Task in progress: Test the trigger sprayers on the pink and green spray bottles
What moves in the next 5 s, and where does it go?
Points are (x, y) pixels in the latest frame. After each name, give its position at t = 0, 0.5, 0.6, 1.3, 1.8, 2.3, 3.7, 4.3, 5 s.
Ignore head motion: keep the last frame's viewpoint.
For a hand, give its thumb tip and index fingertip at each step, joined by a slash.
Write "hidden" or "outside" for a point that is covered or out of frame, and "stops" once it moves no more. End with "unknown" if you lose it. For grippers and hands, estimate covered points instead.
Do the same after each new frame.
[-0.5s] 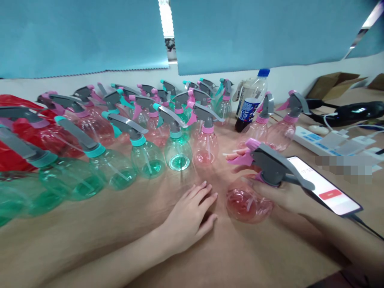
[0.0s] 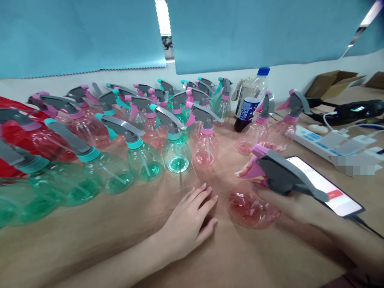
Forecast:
pink spray bottle with grey trigger head: (262, 192) (260, 190) (259, 190) (256, 188) (254, 186) (247, 149) (232, 130) stops
pink spray bottle with grey trigger head: (258, 128) (258, 128) (258, 128) (258, 128) (258, 128) (258, 128) (258, 128) (258, 129) (252, 178)
left hand: (215, 220)/(217, 199) (215, 220)/(218, 199) (215, 220)/(218, 199) (214, 220)/(217, 199) (214, 218)/(217, 197) (213, 217)/(217, 197) (230, 191)/(242, 184) (247, 186)/(261, 182) (251, 204)/(239, 164)
right hand: (250, 183)/(262, 189) (244, 180)/(241, 185) (243, 181)/(241, 183) (236, 188)/(247, 189) (241, 209)/(244, 167) (238, 159)/(249, 150) (268, 131)/(268, 124) (253, 131)/(258, 123) (261, 195)/(253, 169)

